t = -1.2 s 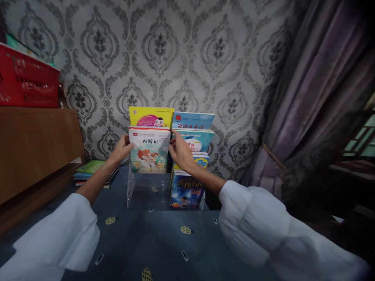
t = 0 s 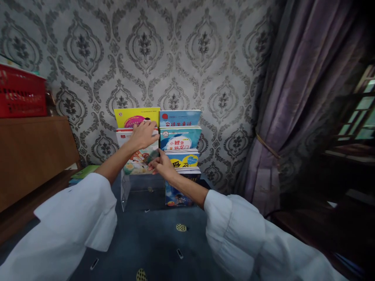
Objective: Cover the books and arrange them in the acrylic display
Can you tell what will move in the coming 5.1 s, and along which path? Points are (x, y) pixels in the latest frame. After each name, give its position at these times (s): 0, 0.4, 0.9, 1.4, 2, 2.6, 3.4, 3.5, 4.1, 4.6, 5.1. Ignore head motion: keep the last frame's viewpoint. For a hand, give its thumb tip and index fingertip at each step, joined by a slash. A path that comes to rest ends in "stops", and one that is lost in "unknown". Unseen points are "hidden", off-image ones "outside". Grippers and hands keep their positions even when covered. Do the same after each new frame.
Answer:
green book with boy on cover: (86, 171) (86, 171) (86, 171) (86, 171) (93, 171) (93, 174) (91, 184) (89, 191) (85, 220) stops
left hand: (158, 135)/(156, 129) (157, 134)/(157, 129) (146, 138)/(146, 127) (122, 143)/(114, 128) (99, 186)/(98, 176) (96, 189)/(97, 184) (80, 204)/(89, 196) (73, 216)/(86, 206) (67, 247)/(79, 233) (92, 205)/(90, 200) (93, 208)/(92, 202)
right hand: (151, 165)/(153, 148) (152, 166)/(153, 148) (154, 173)/(153, 157) (158, 206)/(154, 196) (161, 235)/(157, 236) (164, 234)/(159, 237) (162, 234)/(158, 237) (162, 235)/(158, 237) (161, 237)/(157, 238) stops

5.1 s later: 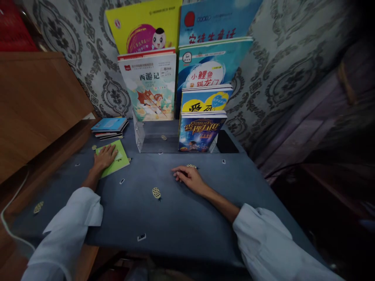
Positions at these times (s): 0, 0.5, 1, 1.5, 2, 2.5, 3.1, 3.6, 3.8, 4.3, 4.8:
green book with boy on cover: (112, 158) (113, 159) (118, 170) (130, 179) (161, 182) (179, 183) (178, 183) (184, 186) stops
left hand: (116, 150)/(115, 145) (118, 154)/(116, 148) (123, 165)/(123, 156) (137, 175)/(138, 164) (168, 180)/(169, 168) (187, 182)/(185, 169) (167, 165)/(169, 160) (171, 166)/(173, 162) (174, 166)/(177, 162) (190, 166)/(197, 162) (192, 167)/(199, 164)
right hand: (176, 173)/(169, 172) (176, 174)/(170, 172) (176, 173)/(170, 172) (179, 171)/(172, 169) (186, 169)/(181, 160) (234, 169)/(233, 161) (194, 168)/(187, 161) (199, 167)/(191, 159) (202, 166)/(194, 154) (203, 165)/(200, 149) (203, 164)/(202, 147)

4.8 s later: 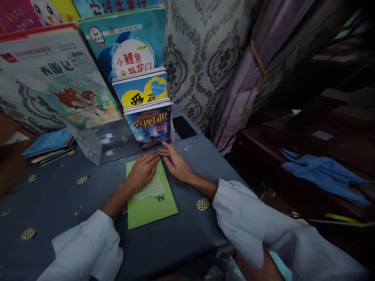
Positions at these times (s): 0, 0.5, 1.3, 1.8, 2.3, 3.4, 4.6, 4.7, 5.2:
green book with boy on cover: (149, 188) (149, 188) (148, 187) (150, 187) (148, 189) (157, 235) (149, 184) (152, 183) (153, 184)
left hand: (155, 164)/(162, 159) (160, 180)/(170, 175) (144, 177)/(152, 169) (132, 167)/(141, 159) (132, 166)/(141, 160) (137, 195)/(148, 188) (127, 185)/(132, 179) (128, 185)/(134, 181) (135, 170)/(137, 161)
right hand: (165, 158)/(160, 141) (164, 160)/(154, 152) (159, 166)/(151, 163) (133, 190)/(126, 186) (129, 250)/(117, 231) (190, 266)/(162, 265) (166, 178)/(164, 178) (167, 176)/(164, 177) (164, 172)/(160, 166)

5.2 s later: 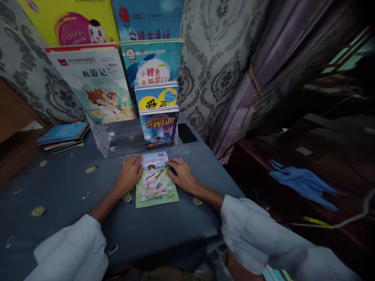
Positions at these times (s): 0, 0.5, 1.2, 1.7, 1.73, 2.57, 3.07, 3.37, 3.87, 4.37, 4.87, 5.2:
green book with boy on cover: (155, 179) (156, 179) (156, 179) (155, 178) (155, 178) (155, 177) (151, 178) (149, 179) (143, 166) (146, 171) (138, 170) (135, 166)
left hand: (141, 165)/(143, 158) (141, 165)/(143, 158) (141, 167)/(143, 158) (172, 186)/(173, 168) (174, 190)/(176, 171) (152, 180)/(153, 169) (132, 160)/(132, 158) (130, 157)/(138, 160) (116, 161)/(122, 148) (135, 180)/(123, 157) (127, 182)/(117, 157) (123, 179)/(120, 161)
right hand: (167, 169)/(163, 164) (156, 168)/(152, 161) (166, 159)/(160, 153) (166, 156)/(161, 151) (166, 156)/(161, 152) (165, 179)/(162, 167) (164, 192)/(161, 176) (166, 190)/(162, 169) (153, 175)/(157, 150) (159, 178)/(162, 162) (154, 181)/(150, 169) (149, 178)/(147, 165)

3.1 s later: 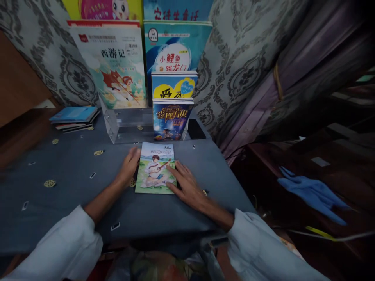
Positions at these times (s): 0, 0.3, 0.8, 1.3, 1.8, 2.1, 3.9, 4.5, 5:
green book with boy on cover: (156, 167) (154, 168) (151, 154) (153, 160) (145, 157) (143, 154) (119, 104) (118, 99) (120, 100)
left hand: (140, 148)/(139, 146) (138, 144)/(144, 148) (128, 145)/(132, 134) (143, 166)/(132, 143) (135, 167)/(126, 142) (131, 164)/(128, 147) (107, 107)/(102, 99) (101, 96)/(101, 98) (100, 95)/(101, 96)
right hand: (168, 183)/(166, 167) (170, 181)/(169, 160) (160, 164)/(167, 140) (165, 169)/(169, 153) (160, 171)/(157, 158) (156, 167)/(154, 154) (137, 110)/(133, 100) (135, 107)/(136, 86) (136, 108)/(136, 88)

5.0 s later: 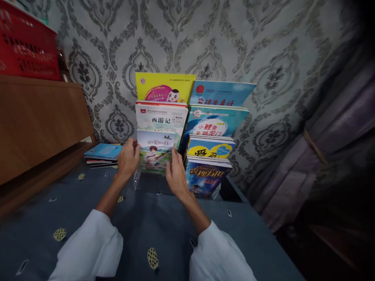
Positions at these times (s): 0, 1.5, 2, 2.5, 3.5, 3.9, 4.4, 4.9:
small light blue book: (103, 151) (103, 151) (103, 151) (106, 152) (104, 159) (96, 188) (98, 190) (107, 207)
left hand: (138, 145)/(138, 145) (136, 144)/(136, 143) (118, 168)/(117, 162) (117, 162)/(113, 152) (103, 175)/(106, 171) (96, 203)/(99, 195) (91, 181)/(91, 176) (98, 195)/(97, 187)
right hand: (169, 161)/(172, 144) (171, 159)/(176, 139) (179, 156)/(171, 136) outside (131, 247)/(121, 258) (140, 225)/(133, 229) (165, 222)/(158, 211) (163, 222)/(158, 211)

